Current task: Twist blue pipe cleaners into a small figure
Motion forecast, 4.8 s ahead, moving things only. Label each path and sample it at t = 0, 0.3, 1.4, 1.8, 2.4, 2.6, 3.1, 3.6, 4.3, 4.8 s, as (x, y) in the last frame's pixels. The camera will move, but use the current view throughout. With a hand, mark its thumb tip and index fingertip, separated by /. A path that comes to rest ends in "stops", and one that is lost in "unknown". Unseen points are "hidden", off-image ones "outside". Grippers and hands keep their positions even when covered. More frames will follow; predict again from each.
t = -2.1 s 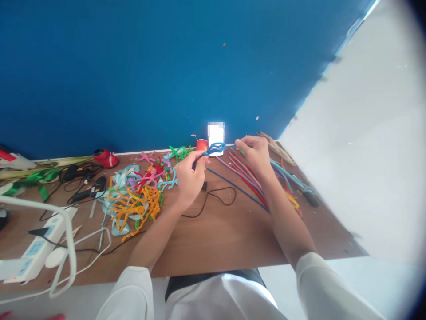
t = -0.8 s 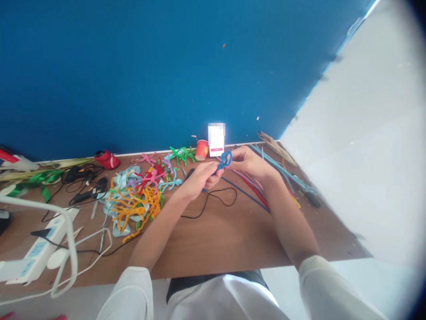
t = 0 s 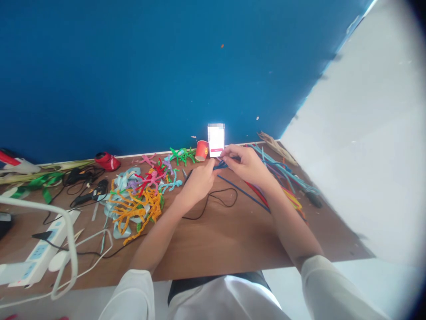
twisted blue pipe cleaner figure: (220, 164) (218, 164) (220, 160) (226, 165) (221, 164) (223, 167) (226, 171) (223, 167) (216, 161) (213, 157)
left hand: (219, 171)/(218, 166) (209, 169)/(211, 168) (221, 167)/(216, 166) (218, 169)/(220, 171) (215, 168)/(212, 169) (217, 171)/(215, 172) (220, 173)/(222, 173) (218, 174)/(213, 175) (214, 167)/(210, 167) (210, 164)/(208, 163)
right hand: (228, 159)/(221, 159) (225, 163)/(219, 161) (223, 161)/(226, 156) (225, 162)/(227, 166) (224, 156)/(223, 159) (224, 157)/(222, 157) (217, 161)/(218, 164) (224, 168)/(220, 167) (219, 162)/(217, 162) (222, 162)/(215, 162)

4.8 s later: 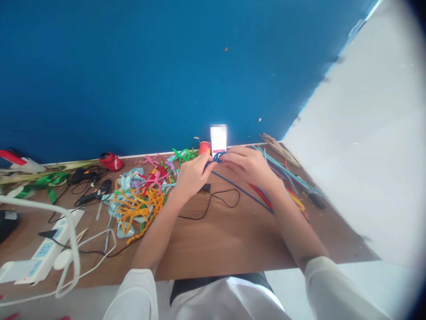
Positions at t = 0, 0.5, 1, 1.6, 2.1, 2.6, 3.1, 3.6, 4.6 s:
right hand: (226, 163)/(219, 163) (225, 156)/(223, 148) (219, 158)/(222, 159) (221, 158)/(225, 163) (220, 162)/(219, 160) (223, 162)/(224, 165) (224, 160)/(224, 162) (220, 158)/(222, 165) (216, 162)/(218, 159)

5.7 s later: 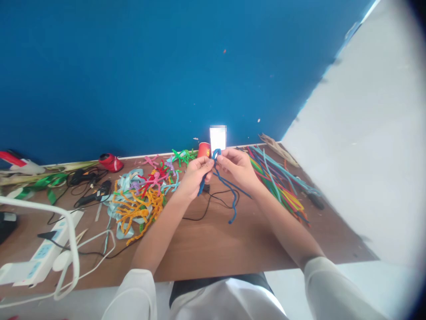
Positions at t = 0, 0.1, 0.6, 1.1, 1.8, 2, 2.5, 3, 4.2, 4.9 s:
left hand: (218, 160)/(214, 168) (218, 161)/(214, 168) (217, 160)/(216, 165) (219, 164)/(214, 169) (221, 162)/(214, 170) (220, 162)/(213, 169) (224, 165)/(216, 173) (218, 161)/(216, 163) (217, 165)/(216, 155) (217, 165)/(215, 159)
right hand: (218, 159)/(219, 163) (217, 158)/(219, 163) (219, 159)/(221, 160) (219, 160)/(218, 159) (222, 159)/(221, 163) (221, 159)/(219, 162) (225, 162)/(222, 163) (222, 161)/(216, 155) (227, 162)/(219, 156) (224, 158)/(221, 158)

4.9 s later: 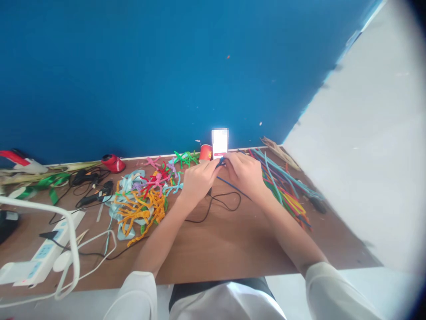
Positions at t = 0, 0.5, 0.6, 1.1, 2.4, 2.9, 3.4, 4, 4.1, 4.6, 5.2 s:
right hand: (227, 160)/(224, 160) (228, 161)/(224, 163) (228, 162)/(224, 164) (226, 161)/(221, 162) (220, 165)/(215, 164) (227, 162)/(218, 161) (222, 165)/(219, 163) (226, 166)/(217, 162) (225, 165)/(218, 162) (225, 165)/(216, 163) (225, 164)/(218, 160)

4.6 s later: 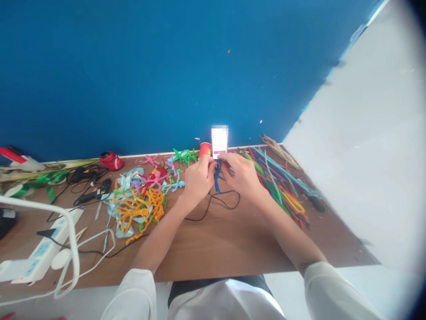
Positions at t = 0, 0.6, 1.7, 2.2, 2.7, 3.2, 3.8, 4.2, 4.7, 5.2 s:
twisted blue pipe cleaner figure: (218, 169) (218, 168) (220, 165) (221, 165) (218, 165) (217, 166) (221, 165) (220, 162) (210, 153) (214, 154)
left hand: (213, 162)/(213, 165) (216, 163)/(215, 168) (220, 162)/(217, 161) (219, 164)/(222, 162) (217, 163)/(216, 162) (214, 163)/(216, 163) (218, 165)/(220, 160) (224, 167)/(221, 159) (215, 158)/(217, 158) (211, 158)/(213, 159)
right hand: (224, 163)/(215, 161) (224, 163)/(217, 158) (223, 162)/(218, 161) (223, 160)/(222, 157) (224, 159)/(219, 161) (216, 166)/(218, 169) (221, 159)/(227, 167) (222, 156)/(225, 163) (218, 160)/(212, 160) (219, 161)/(215, 166)

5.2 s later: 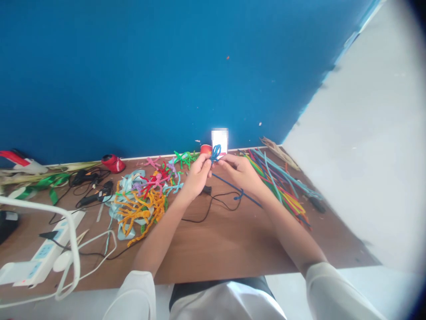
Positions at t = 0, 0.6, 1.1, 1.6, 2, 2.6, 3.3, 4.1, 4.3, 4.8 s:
left hand: (212, 160)/(214, 161) (210, 160)/(212, 167) (211, 162)/(210, 161) (210, 158)/(212, 168) (215, 161)/(214, 164) (209, 159)/(211, 168) (214, 162)/(213, 165) (216, 159)/(212, 171) (216, 162)/(213, 171) (211, 162)/(210, 165)

